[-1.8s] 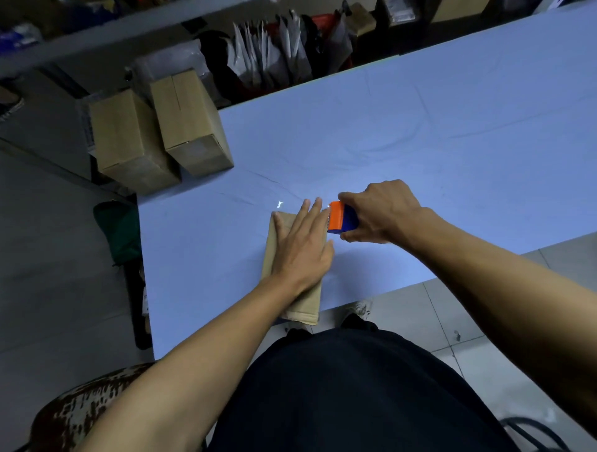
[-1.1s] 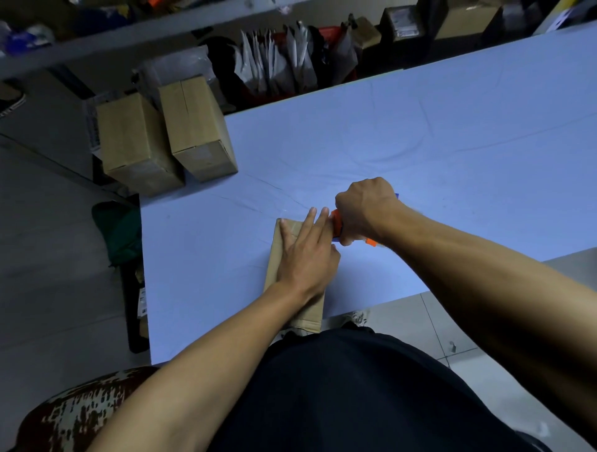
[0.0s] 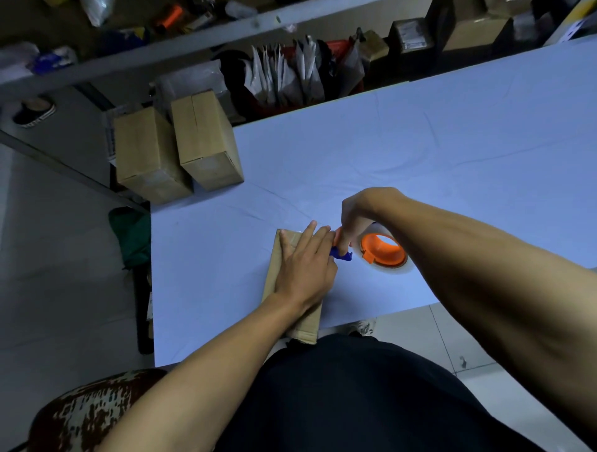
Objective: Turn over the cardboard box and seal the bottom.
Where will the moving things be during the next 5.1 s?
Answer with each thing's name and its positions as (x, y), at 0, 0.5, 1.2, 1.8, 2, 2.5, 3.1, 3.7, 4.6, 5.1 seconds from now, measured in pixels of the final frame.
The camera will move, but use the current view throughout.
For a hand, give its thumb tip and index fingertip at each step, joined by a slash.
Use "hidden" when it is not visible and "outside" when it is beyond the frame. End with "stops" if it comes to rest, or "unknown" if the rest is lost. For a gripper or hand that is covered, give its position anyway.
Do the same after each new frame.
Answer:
small taped cardboard box: (295, 286) (293, 288) (303, 281) (308, 276) (303, 278) (307, 285) (281, 203) (277, 197) stops
orange and blue tape dispenser: (372, 248) (369, 234) (360, 223) (355, 230) stops
left hand: (324, 257)/(330, 237) (328, 260)/(330, 239) (307, 240)/(301, 216) (291, 231)/(280, 231) (284, 230)/(278, 233) (277, 224)/(268, 248) (242, 178)/(250, 181) (256, 189)/(258, 202) (258, 217)/(251, 200) (268, 210)/(255, 197)
right hand: (342, 250)/(357, 234) (343, 241)/(350, 229) (354, 242)/(344, 208) (332, 221)/(331, 230) (327, 217)/(323, 229) (322, 227)/(318, 227) (300, 170)/(302, 175) (299, 179)/(303, 186) (301, 201)/(302, 194) (284, 207)/(290, 191)

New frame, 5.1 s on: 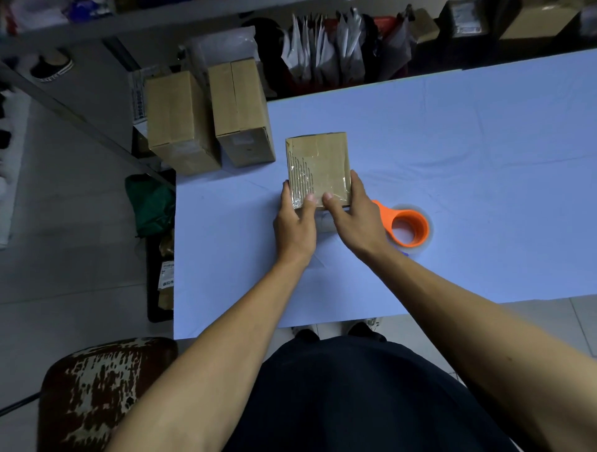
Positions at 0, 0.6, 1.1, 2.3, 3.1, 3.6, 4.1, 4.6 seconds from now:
small taped cardboard box: (318, 182) (318, 192) (320, 209) (314, 228) (327, 244) (324, 233) (331, 235) (345, 246)
left hand: (309, 195)/(295, 179) (294, 194)/(295, 179) (312, 176)/(302, 163) (304, 209)/(276, 210) (326, 211)/(312, 190) (315, 212)/(303, 200) (327, 203)/(311, 200) (325, 214)/(307, 212)
right hand: (328, 193)/(335, 176) (338, 190)/(345, 166) (341, 162)/(334, 150) (339, 204)/(355, 190) (331, 202)/(339, 185) (328, 203)/(330, 197) (346, 199)/(353, 191) (386, 241)/(390, 200)

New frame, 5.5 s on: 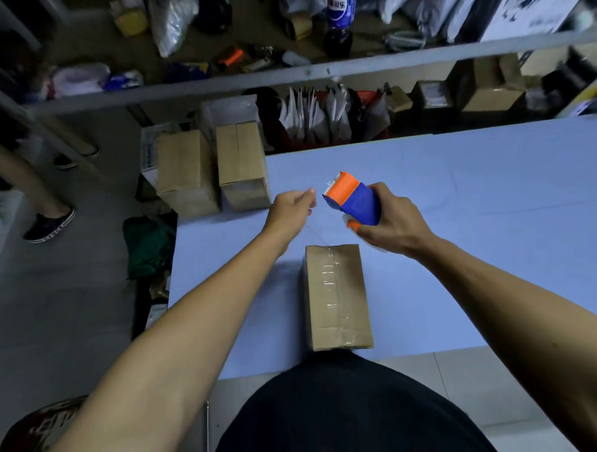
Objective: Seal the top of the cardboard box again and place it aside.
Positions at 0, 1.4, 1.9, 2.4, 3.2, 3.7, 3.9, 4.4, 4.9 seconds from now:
orange and blue tape dispenser: (360, 206) (360, 217) (380, 228) (383, 244) (379, 252) (384, 252) (384, 252) (385, 254) (392, 257)
left hand: (313, 187)/(318, 204) (306, 207)/(312, 209) (297, 218)/(299, 222) (289, 227)/(292, 233) (288, 240)/(291, 244) (295, 240)/(297, 246) (299, 242)/(300, 247) (305, 244)/(292, 244) (313, 240)/(313, 252)
right hand: (353, 221)/(366, 199) (358, 230)/(353, 182) (376, 240)/(369, 197) (380, 255)/(374, 212) (377, 261)/(368, 219) (381, 260)/(372, 219) (380, 260)/(372, 219) (382, 263)/(375, 221) (387, 269)/(385, 225)

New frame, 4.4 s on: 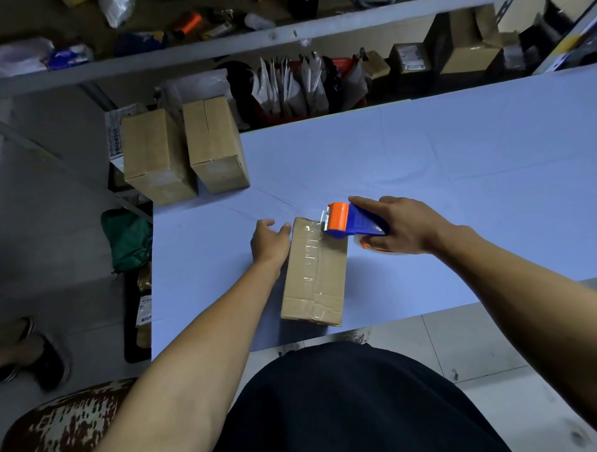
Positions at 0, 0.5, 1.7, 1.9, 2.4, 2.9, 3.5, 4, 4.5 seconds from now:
small taped cardboard box: (314, 272) (313, 271) (323, 268) (325, 268) (332, 265) (325, 260) (335, 266) (331, 265) (324, 265)
orange and blue tape dispenser: (364, 224) (370, 226) (390, 233) (391, 234) (382, 233) (364, 233) (384, 244) (379, 235) (386, 241)
left hand: (285, 221)/(272, 222) (292, 216)/(294, 229) (294, 216)/(296, 236) (293, 217)/(297, 238) (297, 218)/(292, 201) (327, 224)/(316, 206) (341, 229)/(329, 210) stops
right hand: (362, 233)/(352, 192) (367, 239)/(363, 195) (385, 246)/(381, 208) (385, 244)/(381, 207) (378, 246)/(373, 214) (348, 245)/(348, 206) (368, 257)/(370, 218) (354, 238)/(369, 226) (351, 240)/(366, 227)

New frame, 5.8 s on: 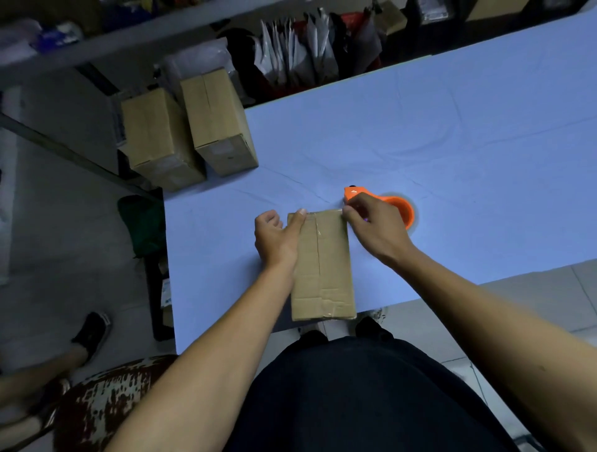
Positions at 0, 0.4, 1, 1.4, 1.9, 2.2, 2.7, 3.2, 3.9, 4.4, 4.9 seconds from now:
small taped cardboard box: (322, 266) (321, 240) (311, 180) (305, 179) (303, 179) (302, 181) (303, 180) (307, 181) (307, 223) (314, 217) (297, 132)
left hand: (303, 210)/(276, 212) (290, 202)/(294, 206) (286, 179)/(273, 168) (278, 176)/(279, 178) (277, 202)/(277, 199) (275, 205)/(265, 195) (278, 199)/(283, 187) (266, 171)/(280, 185) (292, 214)/(278, 197) (301, 214)/(275, 188) (281, 115)/(257, 99)
right hand: (349, 207)/(347, 213) (337, 192)/(334, 188) (338, 163)/(336, 154) (329, 161)/(330, 167) (327, 187)/(331, 190) (326, 192)/(331, 185) (319, 187)/(321, 172) (306, 196)/(319, 146) (308, 207)/(305, 192) (313, 201)/(317, 179) (294, 102)/(302, 89)

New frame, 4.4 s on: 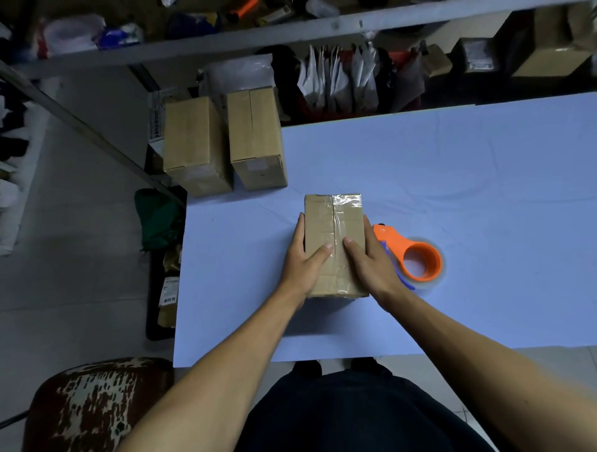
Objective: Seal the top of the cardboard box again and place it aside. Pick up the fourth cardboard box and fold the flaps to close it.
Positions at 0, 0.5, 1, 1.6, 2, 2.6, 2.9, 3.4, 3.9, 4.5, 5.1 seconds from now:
small taped cardboard box: (336, 246) (332, 159) (322, 143) (320, 137) (313, 136) (313, 136) (313, 136) (313, 136) (313, 136) hidden hidden
left hand: (330, 246)/(306, 215) (325, 144)/(302, 123) (320, 110)/(300, 100) (316, 103)/(289, 81) (325, 101)/(312, 64) (422, 157)/(411, 119) (577, 218)/(570, 163) outside outside outside outside
right hand: (345, 236)/(351, 213) (342, 135)/(349, 122) (333, 113)/(341, 100) (336, 101)/(352, 83) (356, 110)/(363, 77) (462, 183)/(494, 140) outside outside outside outside outside

